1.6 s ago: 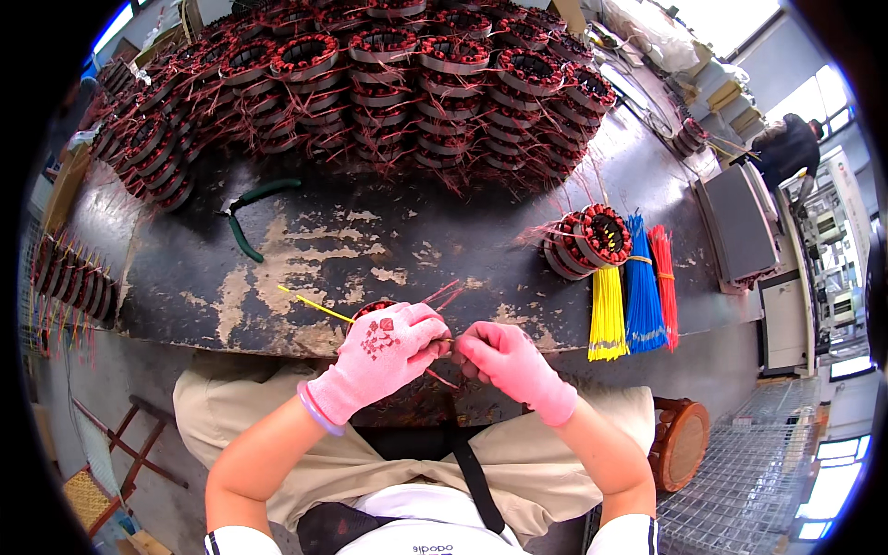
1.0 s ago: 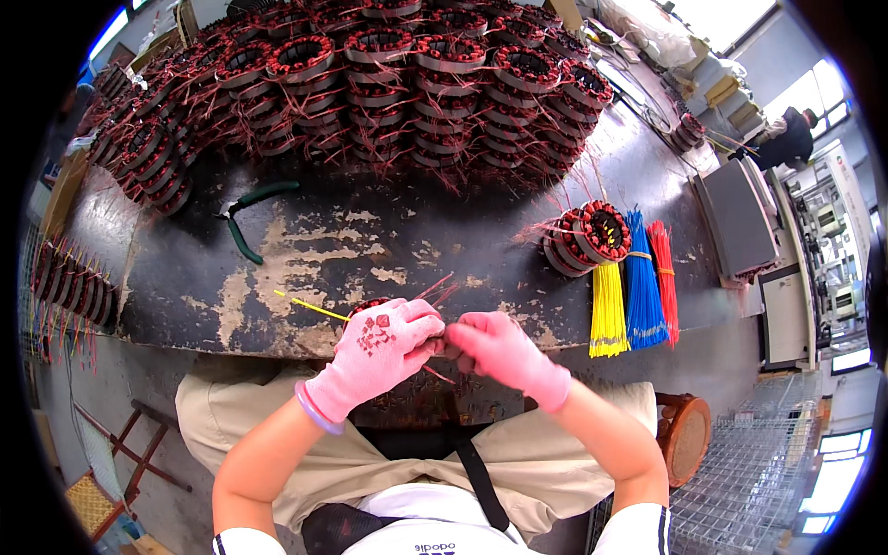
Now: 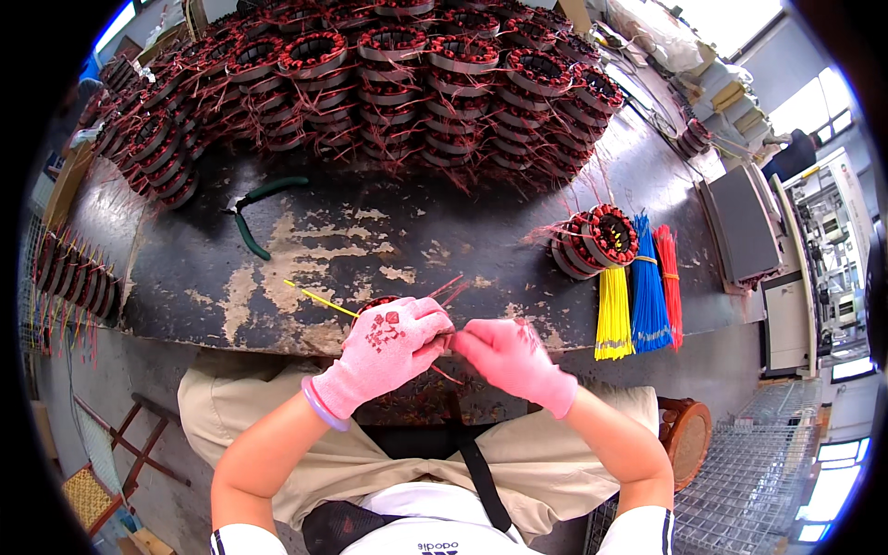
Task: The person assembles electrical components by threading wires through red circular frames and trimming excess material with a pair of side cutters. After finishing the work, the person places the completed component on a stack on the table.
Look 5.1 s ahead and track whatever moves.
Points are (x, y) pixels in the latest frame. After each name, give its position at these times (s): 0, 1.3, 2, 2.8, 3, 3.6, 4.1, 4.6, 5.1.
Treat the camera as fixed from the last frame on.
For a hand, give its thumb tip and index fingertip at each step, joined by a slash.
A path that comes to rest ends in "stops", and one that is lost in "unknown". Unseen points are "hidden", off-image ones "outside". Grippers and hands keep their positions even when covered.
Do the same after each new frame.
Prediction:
red wound circular stator: (383, 321) (384, 345) (381, 334) (387, 339) (388, 338) (390, 337) (389, 331) (389, 325) (389, 323)
yellow lead wire: (352, 314) (374, 326) (363, 321) (360, 330) (350, 340) (350, 340) (358, 325) stops
blue lead wire: hidden hidden hidden (685, 349) (362, 326) (360, 328) (348, 323) (361, 324) (358, 322)
left hand: (442, 343)/(441, 335) (404, 308)/(409, 291) (402, 306)/(409, 287) (419, 320)/(423, 275) (466, 371)/(498, 367) (414, 317)/(421, 299) (433, 328)/(436, 315) (442, 338)/(442, 324) (442, 339)/(443, 326)
right hand: (458, 337)/(455, 348) (555, 341)/(563, 340) (642, 326)/(651, 328) (678, 386)/(680, 382) (523, 397)/(522, 377) (448, 318)/(444, 309) (461, 324)/(457, 313) (459, 319)/(456, 304) (461, 333)/(455, 338)

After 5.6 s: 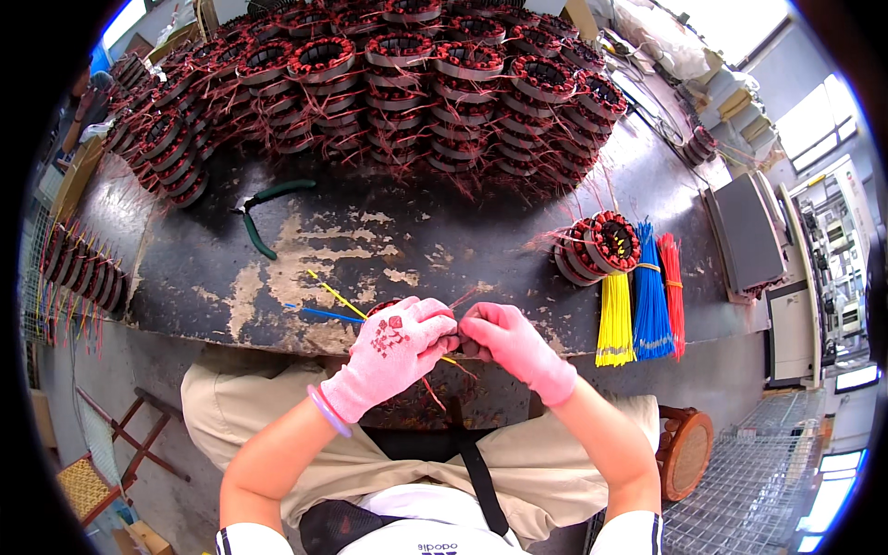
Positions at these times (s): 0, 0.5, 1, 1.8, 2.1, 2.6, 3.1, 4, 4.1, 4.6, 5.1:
red wound circular stator: (393, 325) (393, 326) (396, 325) (396, 328) (395, 324) (395, 325) (393, 326) (393, 333) (404, 343) (395, 339) (393, 336)
yellow lead wire: (364, 316) (363, 316) (369, 315) (367, 317) (366, 314) (365, 313) (363, 314) (364, 316) (379, 316) (394, 331) (379, 323)
blue lead wire: (364, 322) (364, 322) (368, 321) (366, 324) (362, 320) (364, 321) (362, 321) (362, 323) (371, 327) (381, 328) (379, 323)
left hand: (448, 345)/(449, 332) (449, 344)/(449, 333) (449, 348)/(449, 337) (450, 355)/(451, 345) (443, 349)/(445, 338) (445, 351)/(448, 340) (445, 352)/(446, 340) (440, 349)/(445, 332) (419, 332)/(431, 315) (406, 320)/(424, 300) (401, 317)/(415, 298)
right hand: (460, 330)/(459, 332) (464, 345)/(461, 340) (463, 341)/(469, 343) (513, 371)/(522, 373) (464, 355)/(478, 342) (466, 348)/(478, 327) (475, 355)/(478, 340) (472, 356)/(448, 335) (470, 352)/(444, 330) (579, 323)/(588, 302) (673, 340)/(676, 343)

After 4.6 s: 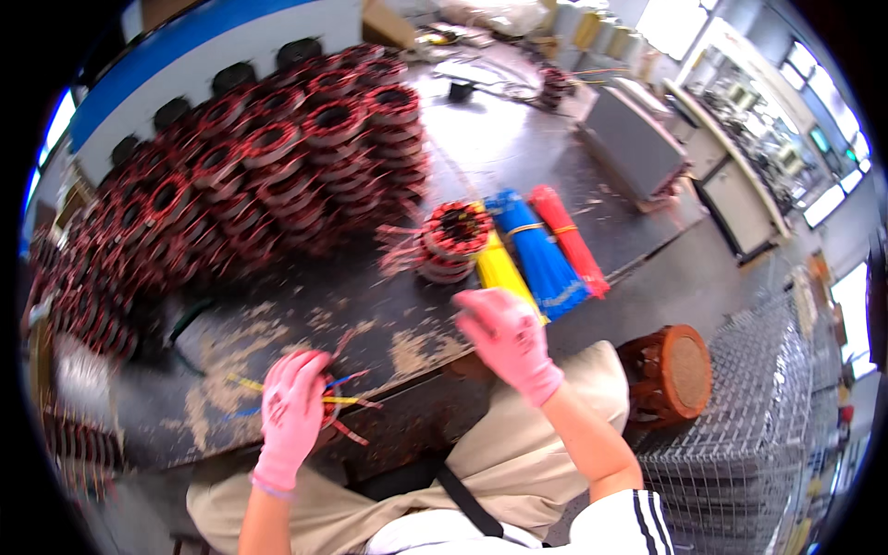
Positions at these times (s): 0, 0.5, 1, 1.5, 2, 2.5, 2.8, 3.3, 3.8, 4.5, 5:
yellow lead wire: (305, 395) (294, 393) (300, 396) (270, 388) (276, 380) (281, 381) (284, 380) stops
blue lead wire: (300, 397) (298, 393) (285, 402) (272, 410) (273, 401) (277, 403) (283, 402) (282, 402) (283, 401) (283, 397) (288, 403)
red lead wire: hidden (576, 252) (340, 372) (288, 395) (279, 400) (287, 398) (292, 396) stops
left hand: (318, 381)/(323, 360) (314, 380)/(318, 360) (367, 400)/(375, 382) (321, 367)/(318, 345) (340, 380)/(338, 368) (352, 385)/(346, 373) (358, 390)/(352, 378) (356, 389)/(352, 377) (356, 388)/(351, 379) stops
right hand: (472, 317)/(471, 295) (599, 282)/(605, 283) (500, 404)/(507, 400) (341, 363)/(348, 362) (372, 369)/(363, 361) (363, 365)/(358, 358) (368, 372)/(364, 352) (374, 381)/(378, 384) (375, 369)/(374, 361) (374, 372)/(383, 375) (375, 386)/(378, 383)

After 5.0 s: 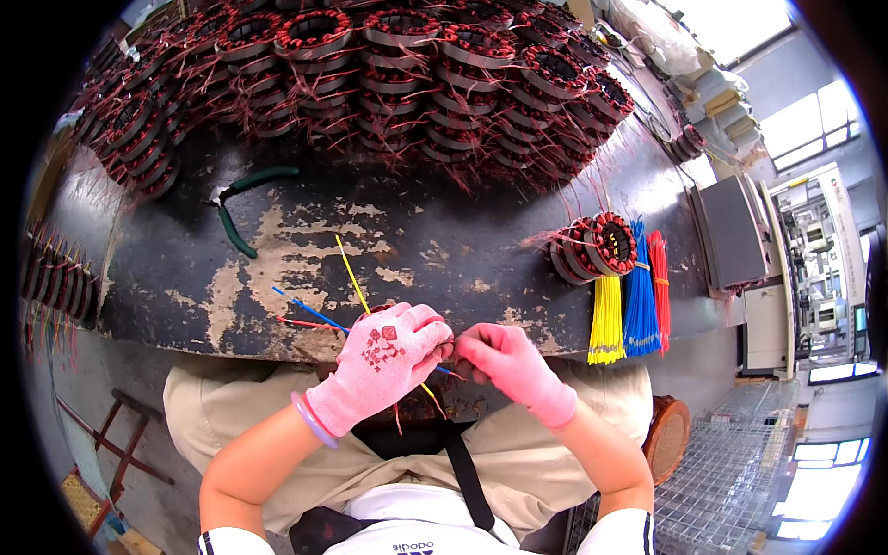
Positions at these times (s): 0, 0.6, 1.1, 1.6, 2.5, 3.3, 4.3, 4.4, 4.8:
red wound circular stator: (384, 326) hidden hidden hidden hidden (367, 338) (365, 334) (370, 333) (382, 335)
yellow lead wire: (369, 311) (366, 303) (351, 311) (347, 310) (350, 310) (347, 306) (354, 329) (358, 325) (365, 320)
blue lead wire: (350, 332) (346, 322) (332, 332) (326, 331) (331, 332) (328, 328) (338, 334) (341, 331) (350, 336)
red lead wire: (352, 332) (357, 322) (347, 332) (338, 331) (341, 332) (337, 329) (367, 324) (373, 322) (345, 343)
left hand: (436, 349)/(439, 341) (435, 340)/(437, 332) (426, 344)/(426, 339) (420, 345)/(421, 338) (426, 347)/(422, 339) (421, 341)/(419, 331) (369, 380)/(379, 299) (374, 377)/(382, 299) (395, 370)/(389, 295)
right hand: (457, 349)/(455, 344) (455, 345)/(460, 324) (515, 339)/(522, 346) (441, 344)/(440, 328) (456, 341)/(461, 330) (442, 343)/(436, 326) (436, 316)/(407, 309) (441, 315)/(415, 308) (272, 251)/(289, 176)

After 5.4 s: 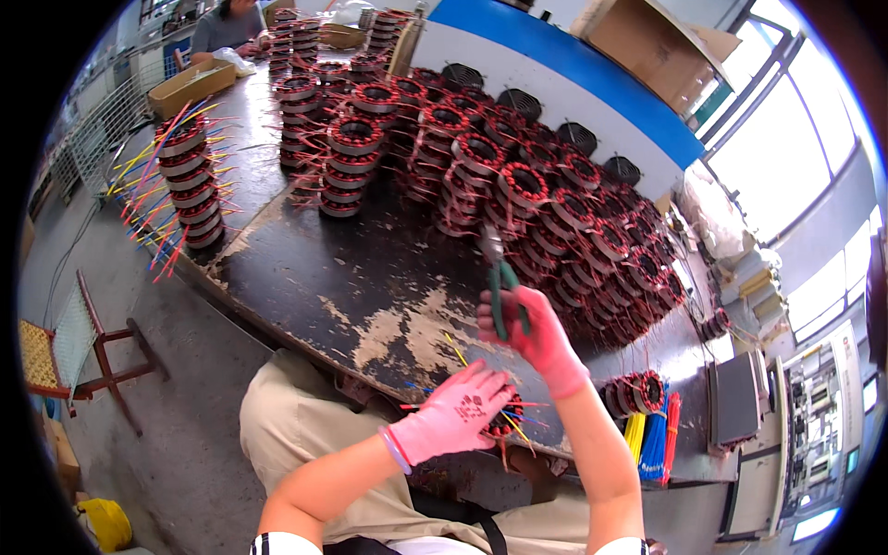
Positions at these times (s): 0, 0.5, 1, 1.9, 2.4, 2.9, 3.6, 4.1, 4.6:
red wound circular stator: (497, 411) (476, 372) (477, 372) (475, 376) (472, 373) (469, 374) (459, 367) stops
yellow lead wire: (487, 394) (474, 364) (474, 364) (470, 368) (464, 368) (460, 367) (454, 365) stops
blue lead wire: (477, 398) (462, 361) (464, 363) (460, 372) (462, 375) (458, 373) (455, 362) stops
red lead wire: (469, 405) (478, 364) (479, 365) (474, 366) (474, 364) (470, 363) (448, 382) stops
green-handled side cutters: (501, 280) (550, 435) (535, 424) (538, 430) (555, 426) (535, 423) (541, 429) (537, 419) (534, 418)
left hand: (488, 443)/(509, 385) (455, 407)/(499, 355) (453, 403)/(497, 354) (462, 408)/(486, 352) (463, 407)/(476, 341) (458, 407)/(476, 342) (472, 397)/(455, 336) (469, 402)/(455, 335) (465, 399)/(457, 336)
right hand: (513, 294)/(481, 296) (551, 438)/(520, 441) (534, 426)/(506, 436) (537, 433)/(508, 443) (552, 428)/(520, 436) (533, 426)/(502, 439) (544, 427)/(508, 442) (536, 414)/(502, 433) (529, 414)/(505, 431)

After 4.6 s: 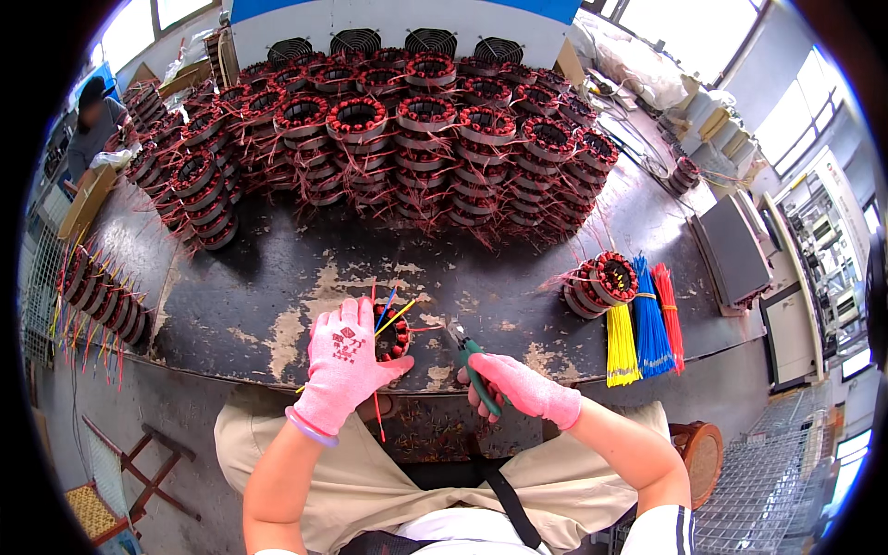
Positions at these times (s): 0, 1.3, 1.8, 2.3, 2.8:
red wound circular stator: (380, 334) (225, 346) (217, 344) (57, 289) (75, 257)
yellow lead wire: (372, 339) (224, 339) (217, 332) (57, 273) (71, 238)
blue lead wire: (375, 332) (220, 346) (211, 333) (54, 287) (65, 247)
red lead wire: (375, 358) (217, 355) (204, 338) (50, 304) (63, 255)
green-handled side cutters: (472, 361) (287, 276) stops
left hand: (402, 364)/(364, 303) (243, 368)/(204, 317) (239, 363)/(207, 322) (74, 308)/(43, 265) (86, 250)/(64, 236)
right hand: (471, 356)/(460, 381) (399, 412)/(374, 366) (435, 354)/(419, 308) (436, 350)/(429, 311) (442, 350)/(434, 311)

